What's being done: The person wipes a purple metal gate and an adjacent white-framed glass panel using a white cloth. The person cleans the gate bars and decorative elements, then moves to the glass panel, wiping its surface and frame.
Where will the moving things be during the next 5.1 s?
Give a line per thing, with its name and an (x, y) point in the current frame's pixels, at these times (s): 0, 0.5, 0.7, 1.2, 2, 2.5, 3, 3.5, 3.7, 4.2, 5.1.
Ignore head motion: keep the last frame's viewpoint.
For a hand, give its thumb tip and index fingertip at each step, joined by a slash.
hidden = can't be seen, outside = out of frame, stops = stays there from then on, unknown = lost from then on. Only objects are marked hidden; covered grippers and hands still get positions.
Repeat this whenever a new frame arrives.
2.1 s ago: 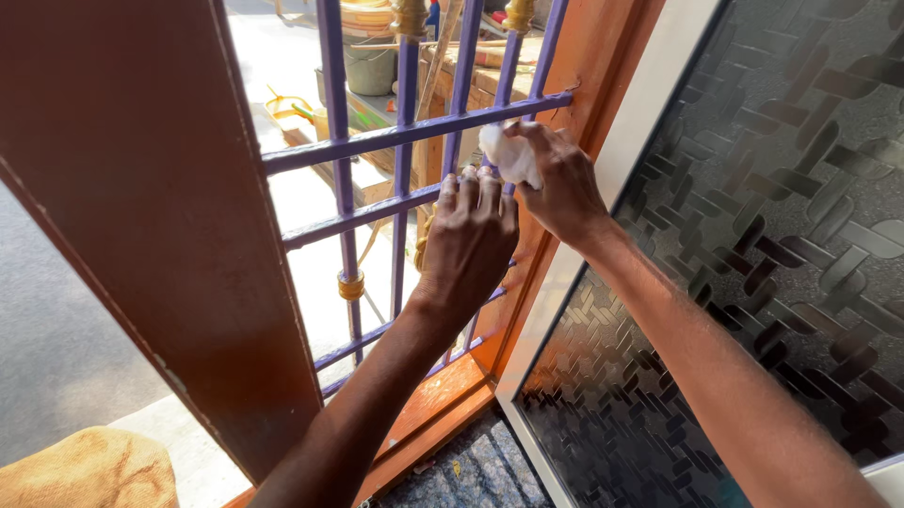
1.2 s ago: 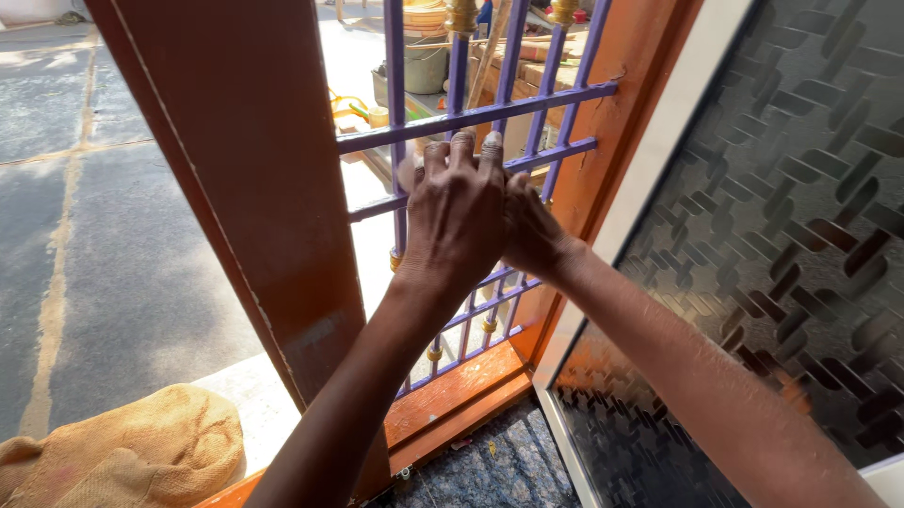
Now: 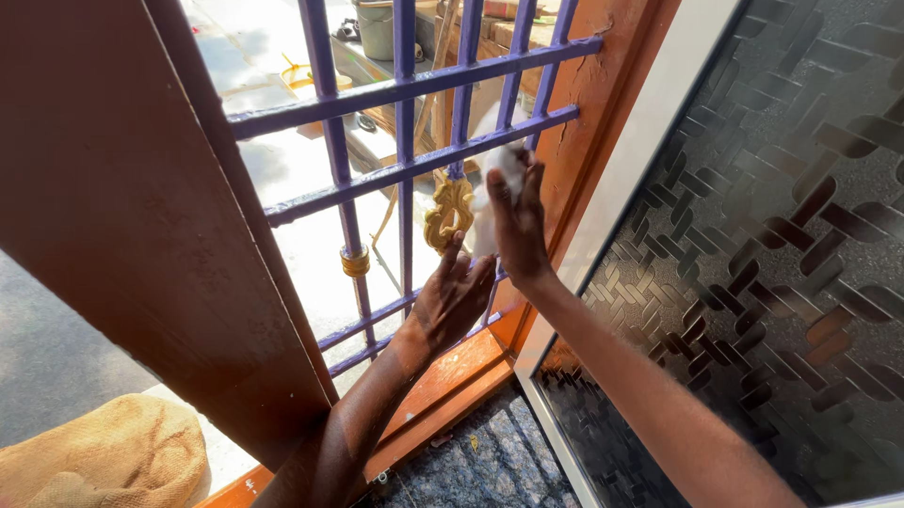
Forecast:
white cloth: (494, 183) (499, 209) (491, 196) (479, 229) (477, 240) (501, 279) (502, 219) (485, 256) (469, 257) (471, 257) (528, 199)
left hand: (472, 272)/(474, 269) (481, 297)/(484, 274) (479, 296)/(485, 268) (482, 300)/(486, 269) (484, 292)/(492, 245) (493, 299)/(501, 244) (498, 310)/(477, 277) (465, 319)/(460, 299) (448, 342)/(430, 316) (446, 315)/(424, 313) (513, 297)/(490, 230)
right hand: (492, 175)/(510, 157) (509, 171)/(506, 165) (515, 146)/(491, 148) (479, 182)/(467, 197) (466, 235)/(475, 239) (500, 276)/(509, 282) (495, 209)/(516, 198) (470, 284)/(470, 258) (452, 297)/(450, 269) (443, 295)/(436, 266) (550, 182)/(545, 177)

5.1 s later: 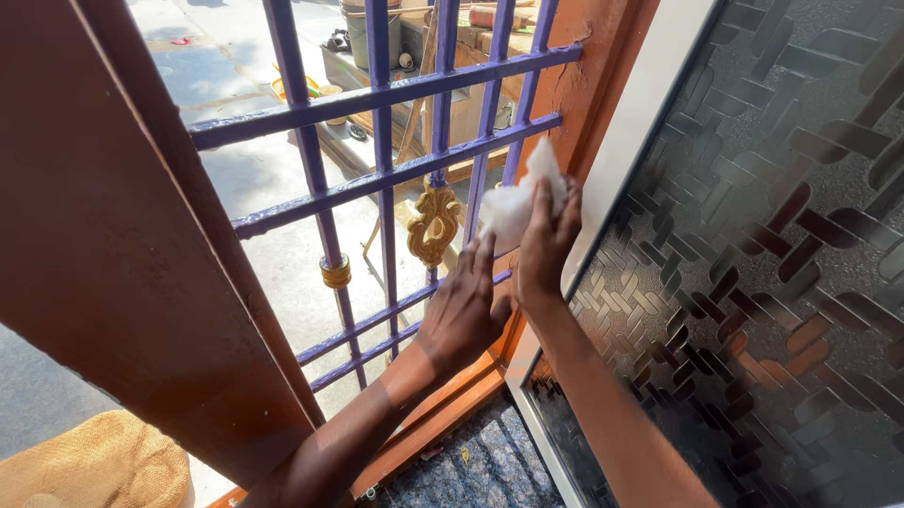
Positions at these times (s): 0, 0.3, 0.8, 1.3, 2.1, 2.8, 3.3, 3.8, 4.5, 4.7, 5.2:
white cloth: (521, 202) (509, 165) (487, 211) (457, 201) (400, 252) (359, 231) (361, 272) (357, 309) (326, 325) (349, 318) (472, 281)
left hand: (507, 303)/(482, 234) (503, 258)/(481, 198) (479, 261)/(459, 244) (463, 288)/(454, 239) (403, 355)/(368, 283) (407, 270)/(366, 256) (374, 323)/(361, 289) (357, 375)/(351, 318) (344, 417)/(315, 349) (395, 395)/(359, 347) (470, 334)/(488, 294)
right hand: (543, 184)/(538, 179) (523, 140)/(518, 124) (486, 216)/(518, 186) (456, 191)/(483, 151) (383, 285)/(425, 244) (342, 228)/(366, 218) (352, 281)/(370, 271) (368, 327)/(380, 304) (339, 357)/(333, 334) (377, 350)/(378, 334) (495, 298)/(489, 269)

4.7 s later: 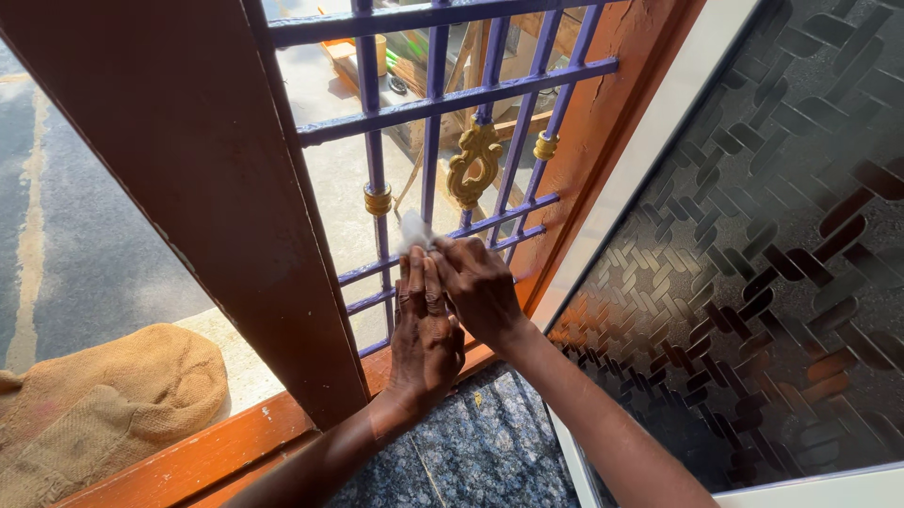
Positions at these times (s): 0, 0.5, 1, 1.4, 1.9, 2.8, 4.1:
white cloth: (417, 236) (532, 217) (529, 249) (492, 257) (376, 287) (510, 247) (532, 237)
left hand: (452, 312)/(428, 261) (523, 268)/(549, 230) (507, 275)/(525, 253) (476, 309)/(481, 275) (399, 348)/(399, 305) (495, 289)/(525, 262) (517, 269)/(532, 235)
right hand: (438, 270)/(441, 255) (552, 237)/(551, 207) (548, 259)/(538, 241) (502, 278)/(495, 261) (408, 311)/(391, 288) (532, 260)/(521, 244) (550, 239)/(535, 236)

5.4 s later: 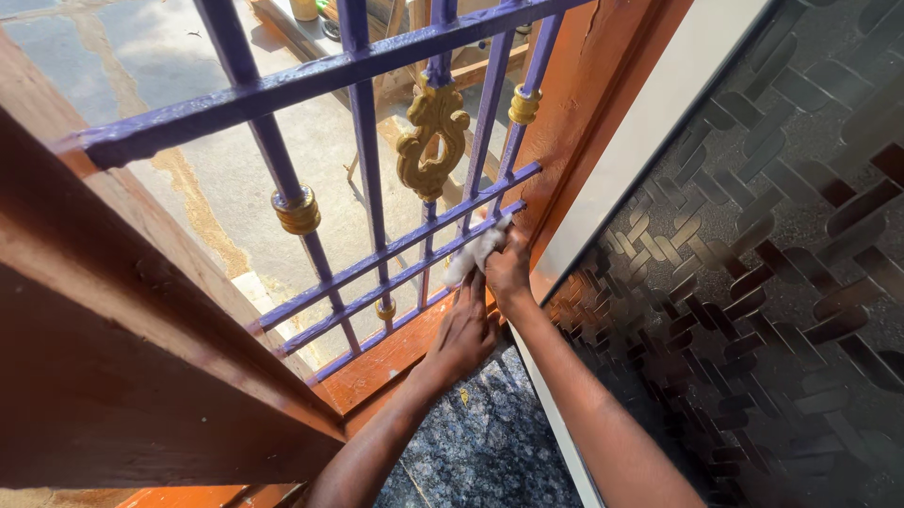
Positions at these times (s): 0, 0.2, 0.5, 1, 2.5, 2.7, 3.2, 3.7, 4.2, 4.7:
white cloth: (477, 251) (469, 259) (457, 274) (466, 290) (439, 266) (404, 289) (399, 270) (467, 229) (336, 302) (295, 352)
left hand: (490, 317)/(477, 263) (487, 311)/(466, 272) (467, 322)/(452, 294) (464, 313)/(442, 293) (462, 323)/(427, 275) (438, 339)/(398, 295) (416, 319)/(399, 272) (461, 283)/(466, 245) (323, 356)/(322, 312) (219, 411)/(249, 373)
right hand: (479, 238)/(478, 215) (469, 251)/(471, 246) (471, 271)/(467, 257) (474, 299)/(501, 265) (444, 269)/(450, 238) (420, 286)/(419, 258) (413, 269)/(407, 245) (481, 232)/(477, 215) (344, 298)/(345, 285) (296, 329)/(296, 304)

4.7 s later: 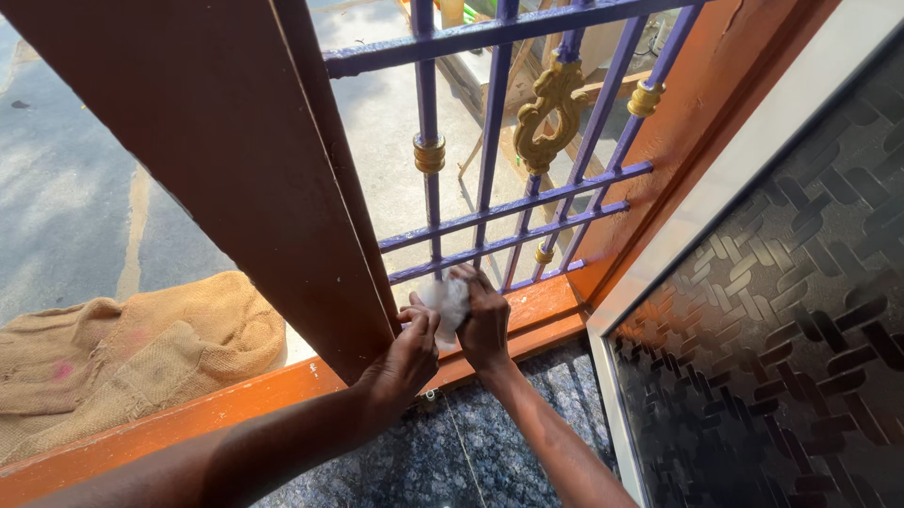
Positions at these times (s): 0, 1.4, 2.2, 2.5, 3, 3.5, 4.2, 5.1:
white cloth: (445, 303) (454, 324) (466, 301) (485, 296) (482, 268) (473, 295) (494, 305) (456, 304)
left hand: (383, 334)/(409, 311) (467, 376)/(454, 334) (497, 311)/(457, 287) (503, 310)/(472, 285) (502, 268)/(496, 276) (490, 314)/(468, 296) (505, 341)/(472, 325) (441, 313)/(441, 309)
right hand: (447, 286)/(454, 265) (462, 331)/(467, 320) (473, 320)/(469, 285) (487, 307)/(485, 290) (486, 286)/(494, 269) (495, 317)/(492, 291) (497, 314)/(520, 292) (473, 308)/(473, 304)

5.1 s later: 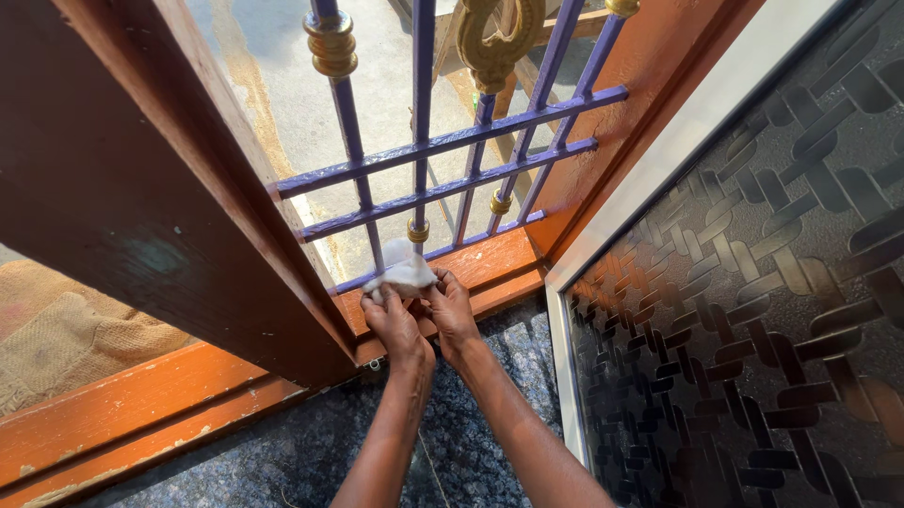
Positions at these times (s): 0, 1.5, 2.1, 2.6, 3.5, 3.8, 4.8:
white cloth: (401, 272) (504, 240) (495, 250) (469, 252) (426, 273) (432, 278) (378, 303)
left hand: (383, 283)/(384, 278) (492, 243)/(498, 250) (489, 247)/(493, 247) (460, 245)/(474, 254) (403, 273)/(424, 275) (409, 270)/(425, 273) (386, 330)/(363, 293)
right hand: (420, 277)/(420, 272) (509, 241)/(517, 230) (506, 257)/(504, 248) (481, 254)/(483, 235) (441, 283)/(439, 257) (443, 294)/(435, 271) (404, 313)/(394, 289)

